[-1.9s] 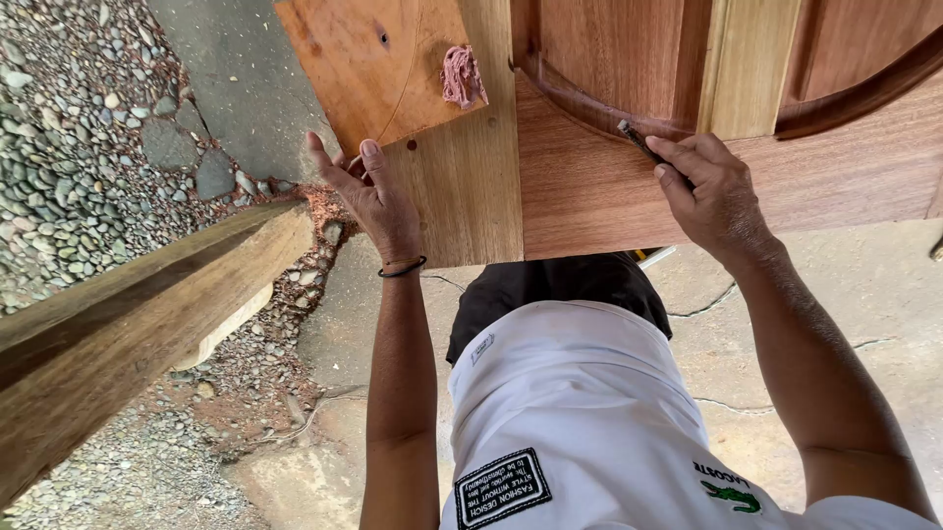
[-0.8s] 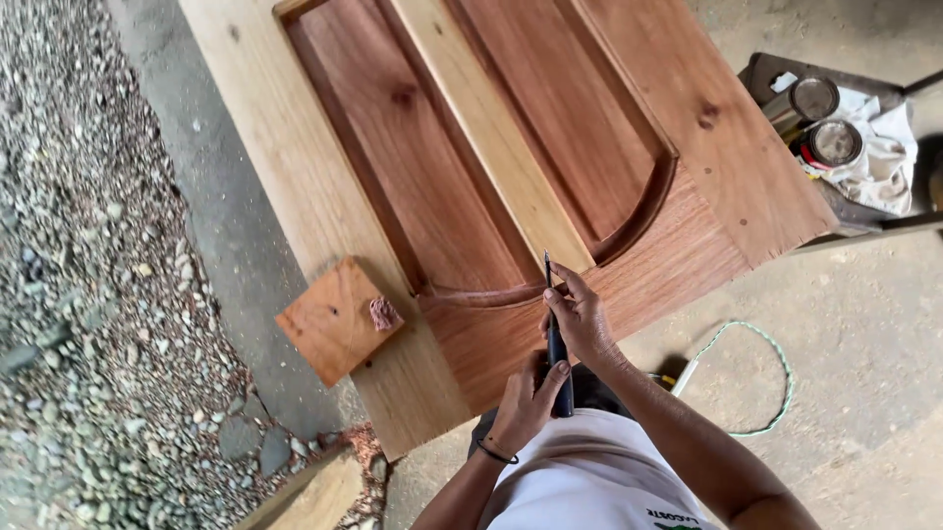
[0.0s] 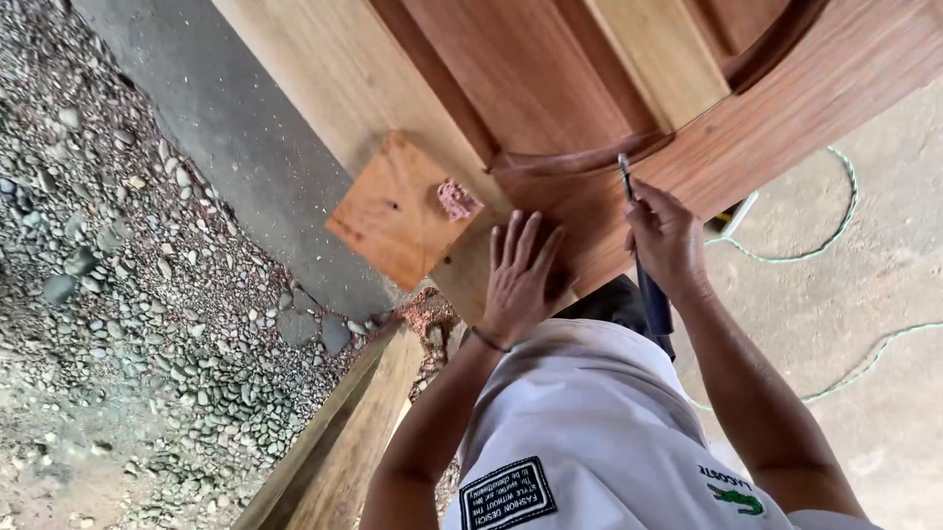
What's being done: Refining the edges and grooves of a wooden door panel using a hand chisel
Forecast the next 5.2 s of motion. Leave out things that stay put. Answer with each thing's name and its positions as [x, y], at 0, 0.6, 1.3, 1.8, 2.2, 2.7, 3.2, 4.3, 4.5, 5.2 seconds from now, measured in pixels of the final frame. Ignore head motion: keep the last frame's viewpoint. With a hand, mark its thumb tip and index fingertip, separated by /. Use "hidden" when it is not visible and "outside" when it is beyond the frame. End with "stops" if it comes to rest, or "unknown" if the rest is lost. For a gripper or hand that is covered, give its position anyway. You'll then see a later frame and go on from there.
chisel with dark blue handle: [644, 247] [605, 249] [602, 247] [602, 247] [622, 235] [639, 190] [631, 201] [737, 136] [729, 137] [657, 162]
left hand: [575, 279]/[562, 227] [568, 271]/[559, 239] [567, 272]/[556, 240] [569, 272]/[558, 240] [568, 272]/[557, 240] [568, 267]/[555, 236] [565, 266]/[551, 233] [610, 164]/[536, 173] [606, 165]/[536, 174] [607, 248]/[604, 249]
right hand: [632, 203]/[628, 178] [589, 208]/[585, 180] [583, 204]/[580, 179] [581, 205]/[579, 178] [586, 216]/[569, 190] [587, 184]/[563, 173] [587, 196]/[559, 179] [697, 141]/[671, 122] [688, 143]/[660, 127] [626, 170]/[588, 155]

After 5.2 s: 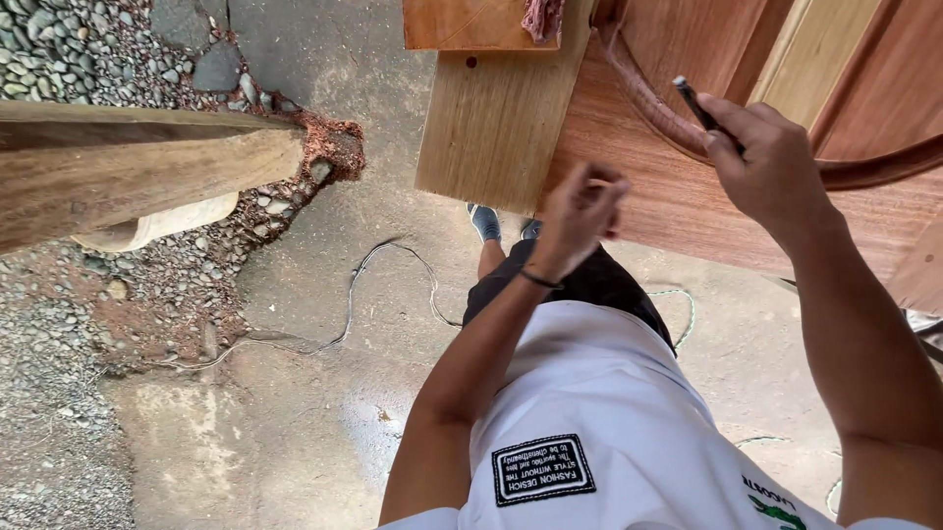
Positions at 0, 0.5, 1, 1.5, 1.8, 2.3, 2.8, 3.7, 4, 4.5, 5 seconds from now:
chisel with dark blue handle: [741, 155] [704, 139] [698, 134] [703, 139] [708, 143] [722, 154] [734, 166] [743, 179] [763, 191] [846, 212] [841, 208]
left hand: [625, 185]/[619, 185] [445, 97]/[423, 84] stops
right hand: [711, 137]/[705, 91] [672, 116]/[666, 83] [664, 119]/[655, 82] [660, 115]/[652, 85] [664, 117]/[657, 92] [677, 131]/[668, 106] [702, 144]/[679, 115] [712, 163]/[691, 127] [730, 173]/[710, 140] [776, 179]/[758, 149] [781, 176]/[761, 150]

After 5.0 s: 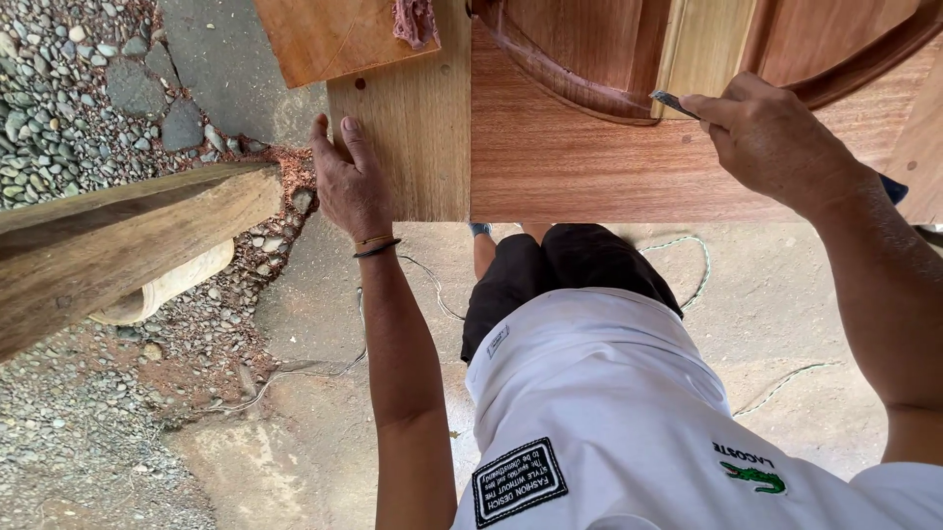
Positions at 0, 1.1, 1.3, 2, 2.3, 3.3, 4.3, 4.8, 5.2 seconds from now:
chisel with dark blue handle: [778, 144] [583, 201] [535, 192] [513, 138] [499, 110] [490, 93] [495, 112] [467, 108] [488, 151]
left hand: [345, 122]/[319, 116] [356, 124]/[345, 148] [363, 123]/[328, 156] outside outside outside outside stops
right hand: [709, 123]/[682, 101] [598, 149]/[589, 139] [563, 147]/[560, 135] [541, 115]/[566, 99] [534, 98]/[566, 85] [525, 79]/[553, 76] [532, 98]/[561, 93] [502, 93]/[528, 85] [519, 144]/[545, 132]

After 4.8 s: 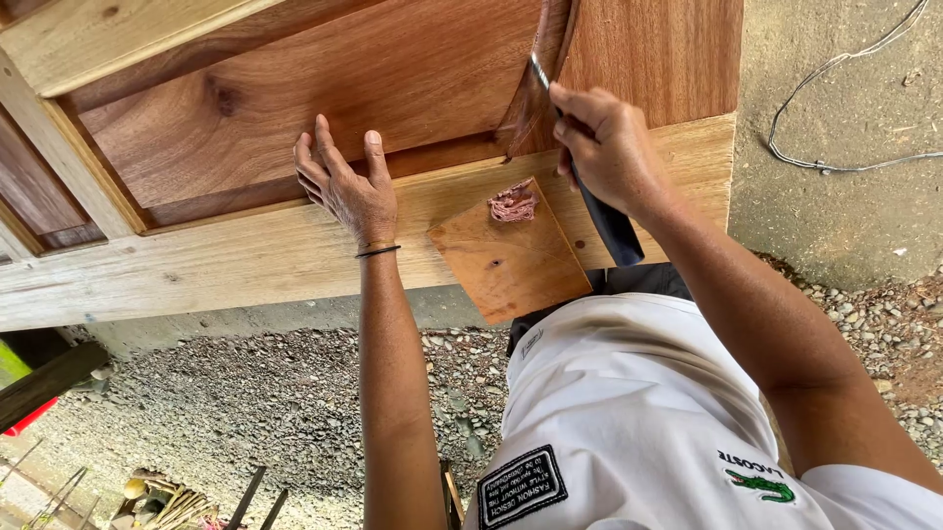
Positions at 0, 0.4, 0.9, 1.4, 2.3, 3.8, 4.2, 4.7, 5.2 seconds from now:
chisel with dark blue handle: [584, 162] [629, 140] [642, 138] [646, 138] [649, 137] [649, 137] [707, 128] [721, 171] [769, 111]
left hand: [371, 134]/[319, 120] [371, 134]/[318, 120] [567, 109]/[552, 42] [603, 29]/outside [495, 122]/[479, 124] outside/[502, 6] [463, 20]/[450, 35] [522, 114]/[528, 80] [698, 55]/outside
right hand: [564, 128]/[552, 97] [618, 103]/[600, 70] [634, 102]/[623, 68] [639, 103]/[623, 70] [646, 102]/[631, 72] [644, 99]/[624, 69] [694, 95]/[669, 63] [723, 130]/[710, 111] [780, 67]/[762, 50]

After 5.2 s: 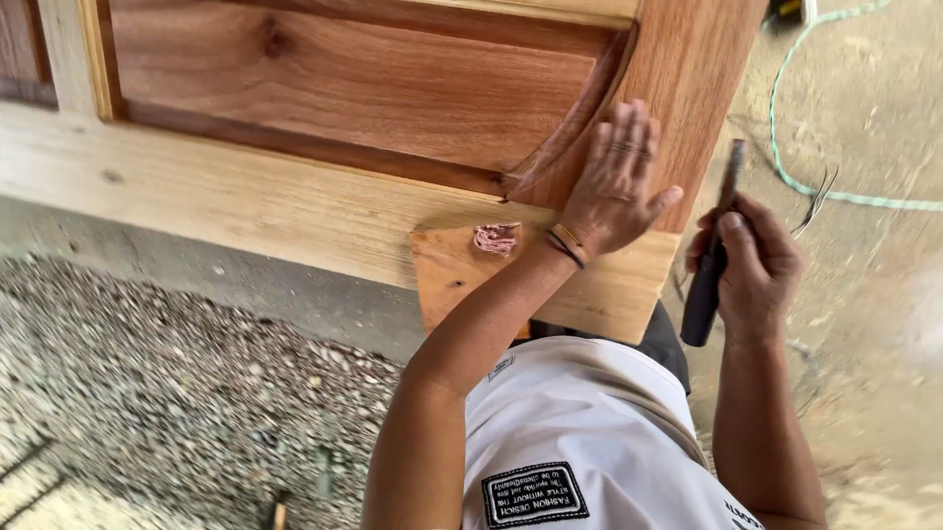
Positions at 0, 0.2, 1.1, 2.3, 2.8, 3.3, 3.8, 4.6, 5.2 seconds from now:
chisel with dark blue handle: [715, 244] [836, 187] [938, 91] [651, 205] [611, 241] [593, 249] [659, 195] [645, 172] [636, 179]
left hand: [677, 188]/[653, 116] [748, 203]/[769, 184] [798, 164]/[765, 121] [482, 328]/[460, 346] [469, 327]/[456, 332] stops
right hand: [730, 217]/[721, 202] [855, 165]/[855, 151] [937, 59]/[910, 46] [605, 219]/[566, 216] [564, 260]/[534, 249] [543, 274]/[521, 259] [600, 198]/[578, 185] [584, 168]/[574, 150] [581, 167]/[567, 152]

